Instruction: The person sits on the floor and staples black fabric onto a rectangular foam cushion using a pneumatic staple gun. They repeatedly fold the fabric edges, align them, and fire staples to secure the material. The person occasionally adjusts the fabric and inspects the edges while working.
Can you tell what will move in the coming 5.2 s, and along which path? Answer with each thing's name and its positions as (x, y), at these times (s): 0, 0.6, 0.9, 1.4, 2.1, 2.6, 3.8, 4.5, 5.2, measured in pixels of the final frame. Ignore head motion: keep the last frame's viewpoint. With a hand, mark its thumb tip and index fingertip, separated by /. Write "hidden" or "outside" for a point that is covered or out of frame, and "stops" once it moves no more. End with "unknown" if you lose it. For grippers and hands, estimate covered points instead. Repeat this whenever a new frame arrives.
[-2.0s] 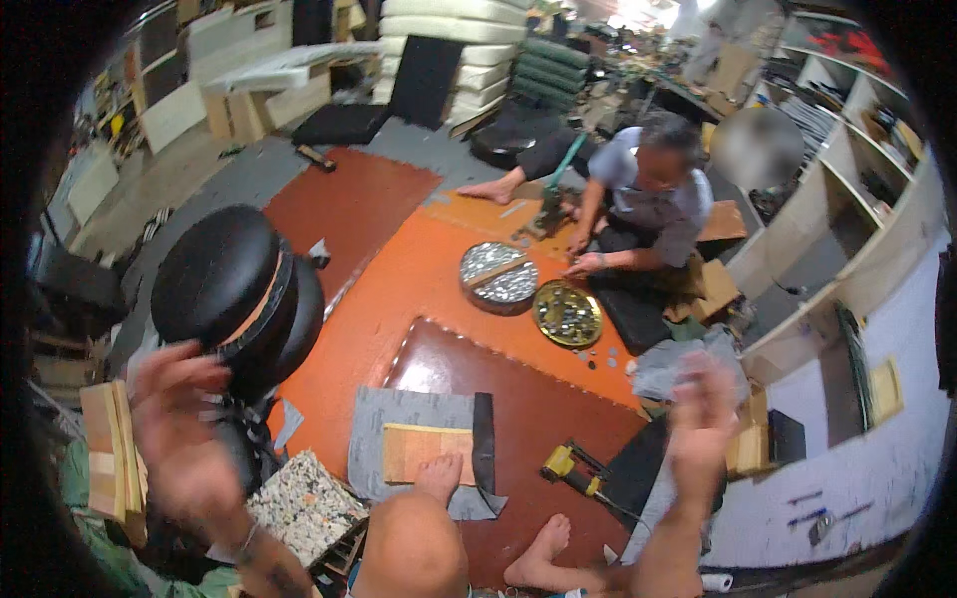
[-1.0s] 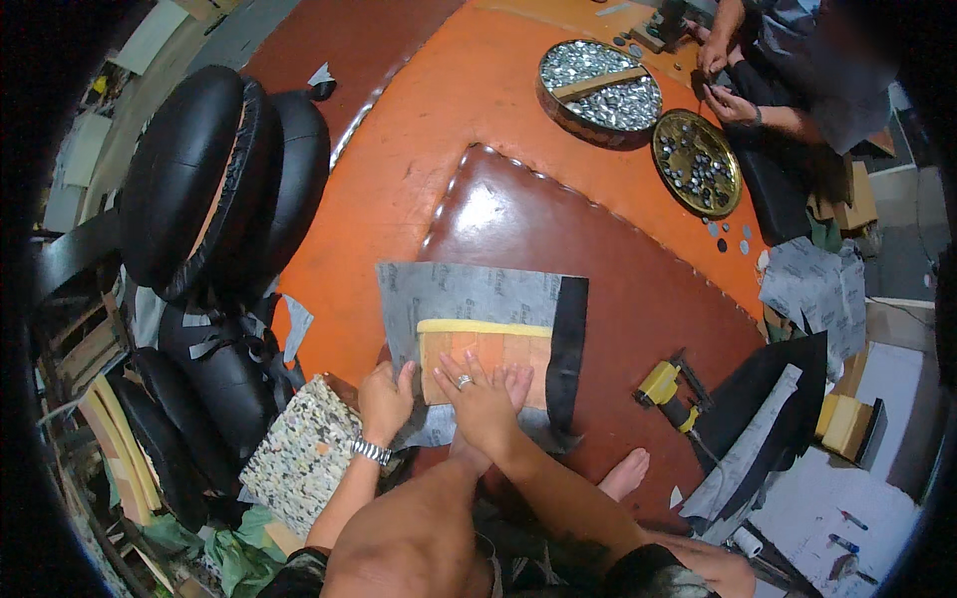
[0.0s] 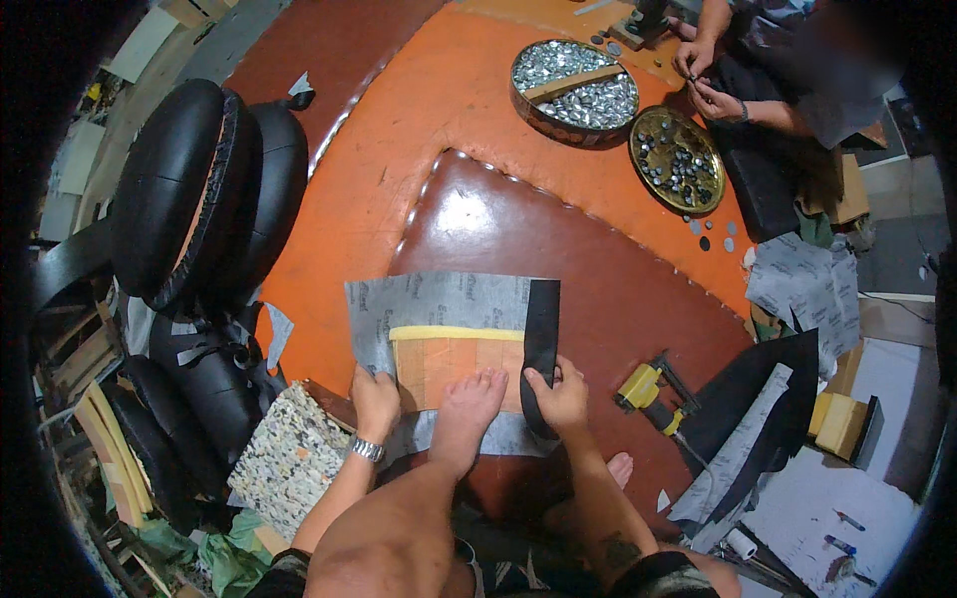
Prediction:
foam-padded wooden panel with black fabric cover: (456, 363) (457, 364) (462, 362) (497, 367) (514, 358) (511, 355) (499, 366) (477, 364) (501, 356)
yellow pneumatic staple gun: (650, 395) (650, 395) (650, 395) (650, 395) (650, 395) (650, 395) (484, 324) (504, 363) (461, 360)
left hand: (384, 375)/(371, 359) (401, 360)/(373, 387) (400, 346)/(390, 363) (438, 329)/(431, 324) (445, 360)/(443, 345) (462, 365)/(459, 316) (470, 357)/(465, 341) (414, 368)/(407, 354) (435, 395)/(433, 383)
right hand: (531, 372)/(551, 360) (532, 364)/(551, 360) (531, 366)/(548, 361) (539, 405)/(561, 408) (465, 333)/(468, 335) (472, 333)/(481, 336) (476, 350)/(496, 341) (495, 391)/(513, 381) (459, 384)/(480, 378)

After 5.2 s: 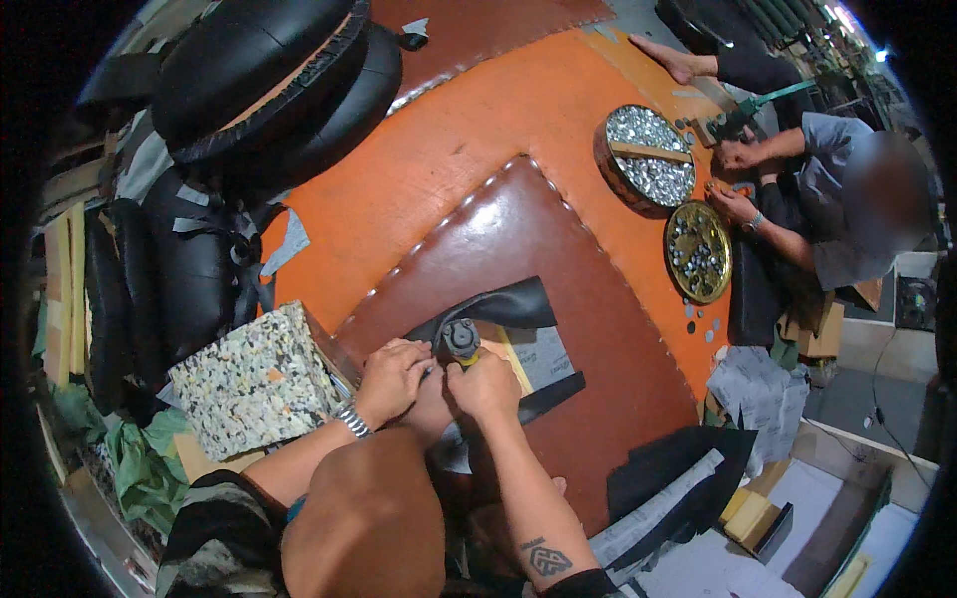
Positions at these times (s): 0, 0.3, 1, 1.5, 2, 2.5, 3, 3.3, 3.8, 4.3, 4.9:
foam-padded wooden panel with black fabric cover: (496, 353) (462, 359) (491, 353) (475, 355) (474, 356) (471, 357) (466, 356) (489, 365) (576, 332) outside outside
yellow pneumatic staple gun: (461, 342) (479, 359) (454, 345) (500, 364) (501, 353) (475, 324) (466, 327) (597, 430) (611, 510) stops
left hand: (425, 365)/(427, 353) (426, 370)/(429, 352) (425, 380)/(429, 366) (454, 348)/(458, 331) (450, 359)/(457, 334) (458, 391)/(446, 381) (461, 397)/(460, 376) (456, 325)/(451, 296) (532, 441)/(590, 451) outside (227, 546)/(242, 478)
right hand: (453, 363)/(470, 366) (459, 374)/(472, 375) (447, 370)/(468, 368) (490, 383)/(505, 383) (484, 371)/(496, 372) (468, 350)/(487, 350) (463, 355)/(486, 354) (586, 446)/(603, 427) (603, 453)/(575, 427) outside (581, 576)/(577, 567)

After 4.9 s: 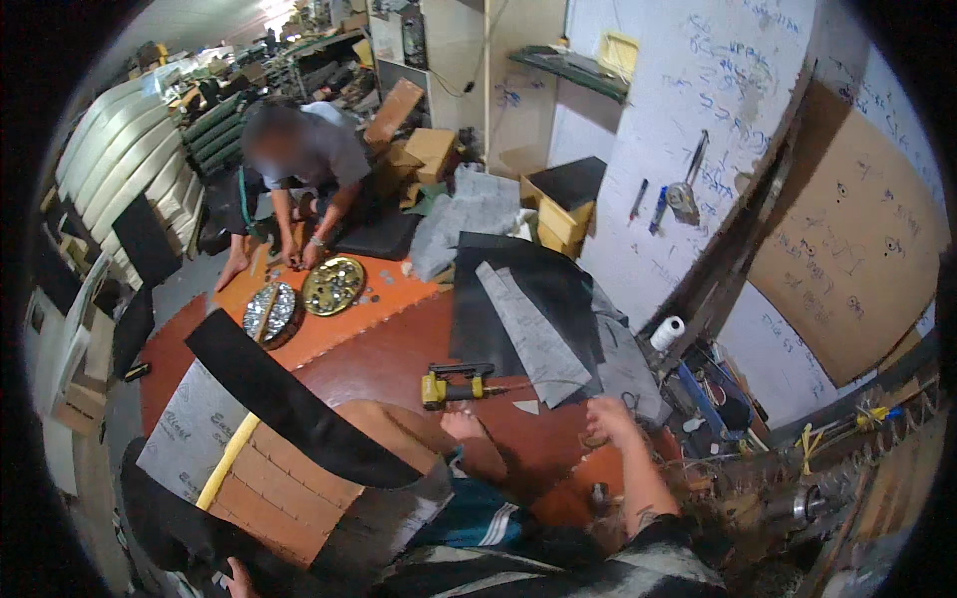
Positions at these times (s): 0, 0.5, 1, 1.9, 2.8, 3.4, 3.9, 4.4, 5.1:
foam-padded wooden panel with black fabric cover: (284, 481) (324, 457) (320, 472) (320, 472) (339, 472) (335, 455) (322, 453) (329, 449) (318, 451)
large metal scissors: hidden (635, 439) (581, 466) (307, 537) (478, 376) (395, 305) (521, 439) (494, 483) (468, 487)
left hand: (231, 556)/(233, 539) (242, 524)/(253, 519) (265, 550)/(272, 544) (286, 555)/(325, 500) (280, 526)/(294, 525) (355, 535)/(380, 544) (415, 483)/(404, 458) (438, 481)/(442, 465) (422, 466)/(424, 453)
right hand: (588, 402)/(587, 404) (605, 438)/(614, 447) (616, 443)/(613, 453) (350, 525)/(332, 521) (443, 434)/(448, 406) (376, 360)/(381, 324) (522, 479)/(521, 440) (515, 528)/(504, 463) (485, 524)/(474, 466)

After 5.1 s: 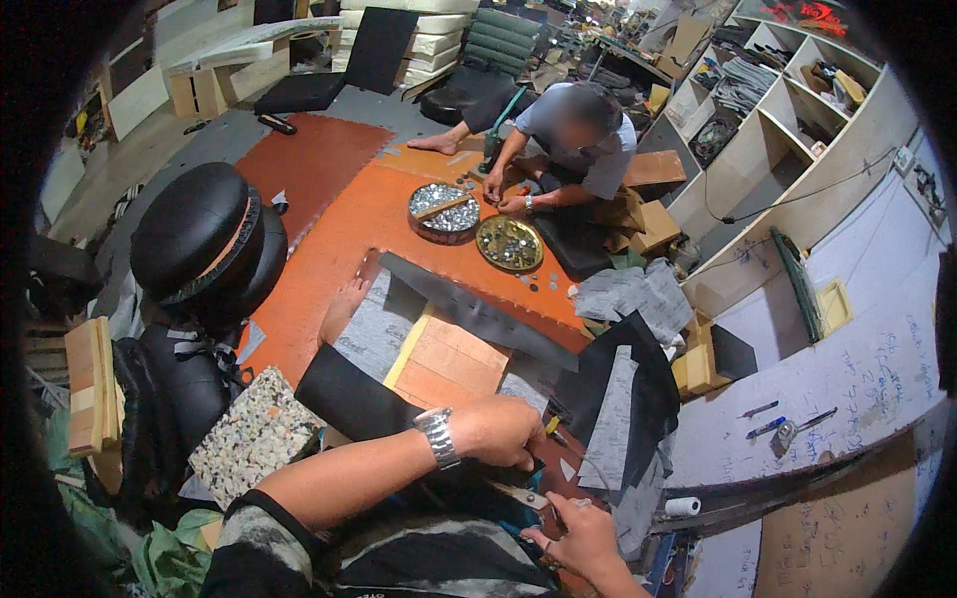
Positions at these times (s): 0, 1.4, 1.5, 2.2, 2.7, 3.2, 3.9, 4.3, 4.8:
foam-padded wooden panel with black fabric cover: (446, 371) (451, 384) (450, 377) (438, 368) (484, 363) (472, 377) stops
large metal scissors: (531, 501) (431, 454) (425, 447) (361, 384) (333, 315) (678, 314) (575, 331) (551, 338) (520, 347)
black fabric offcut strip: hidden hidden hidden (433, 409) (451, 396) (70, 422) stops
left hand: (527, 462)/(531, 452) (534, 453)/(535, 440) (535, 451)/(536, 438) (545, 448)/(544, 433) (547, 481)/(558, 461) unknown
right hand: (518, 538)/(548, 490) (453, 488)/(461, 464) (446, 482)/(452, 456) (340, 438)/(373, 382) (315, 372)/(351, 323) (649, 331)/(679, 302) (549, 337)/(572, 294) (562, 300)/(593, 254) (480, 356)/(503, 314)

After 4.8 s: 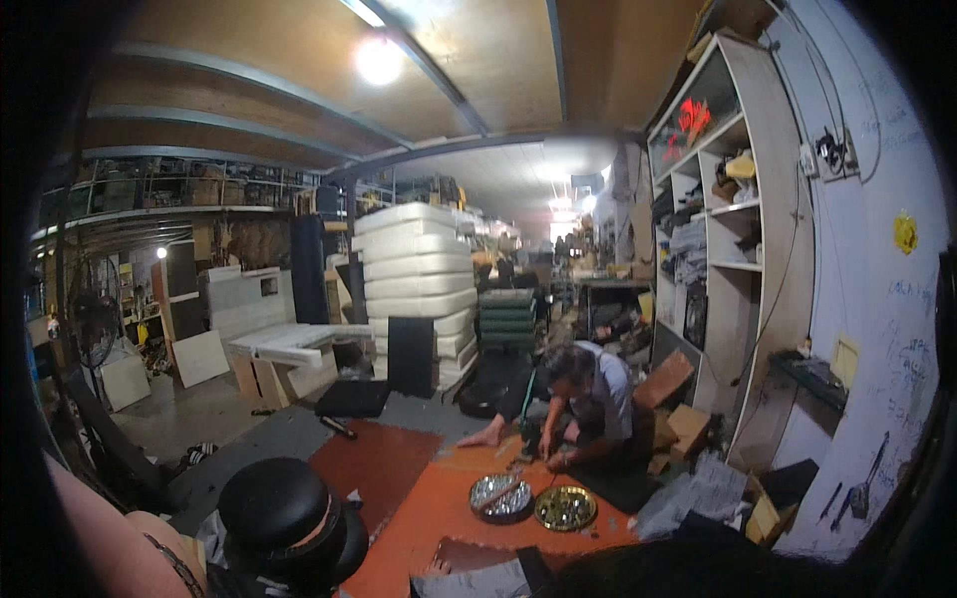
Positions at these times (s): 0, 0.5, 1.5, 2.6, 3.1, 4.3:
foam-padded wooden panel with black fabric cover: (493, 580) outside outside outside outside outside
large metal scissors: (574, 580) (552, 592) (563, 593) (590, 597) outside outside
left hand: (442, 546)/(439, 541) (440, 597)/(440, 594) outside outside (483, 552)/(459, 565) outside
right hand: (545, 595)/(559, 562) outside/(557, 578) outside/(565, 574) outside/(594, 589) outside outside

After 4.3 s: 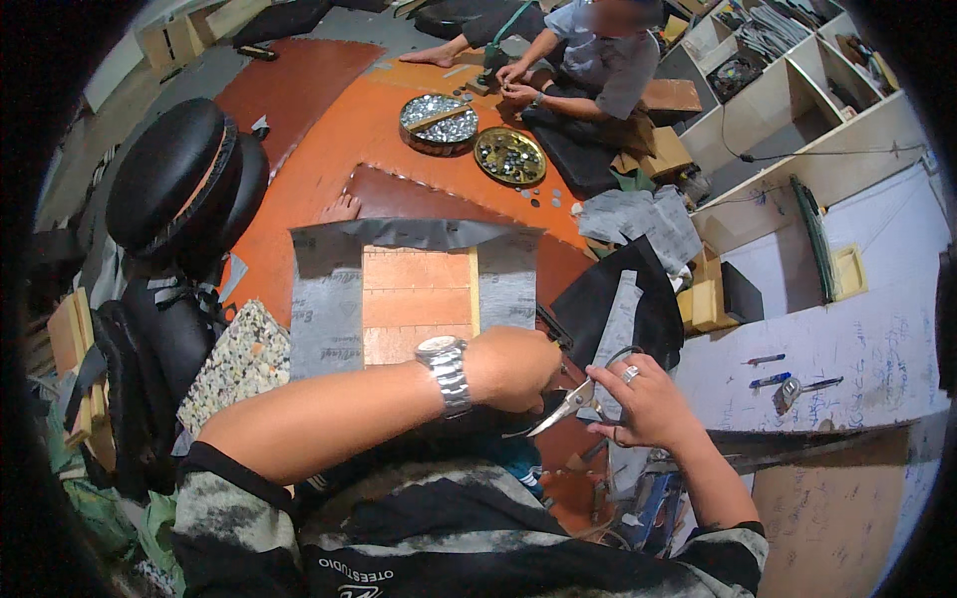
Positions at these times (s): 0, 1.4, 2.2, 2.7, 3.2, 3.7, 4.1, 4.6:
large metal scissors: (576, 404) (562, 419) (443, 415) (374, 393) (321, 348) (321, 315) (317, 320) (311, 308)
left hand: (533, 406)/(532, 388) (542, 396)/(537, 381) (566, 398)/(565, 382) (541, 383)/(536, 372) (522, 366)/(517, 357) (259, 313)/(265, 308) (290, 340)/(320, 333) (316, 377)/(327, 343)
right hand: (592, 430)/(592, 369) (549, 449)/(553, 414) (508, 428)/(518, 407) (409, 437)/(411, 397) (333, 416)/(351, 355) (313, 383)/(344, 327) (305, 381)/(340, 327) (296, 372)/(329, 308)

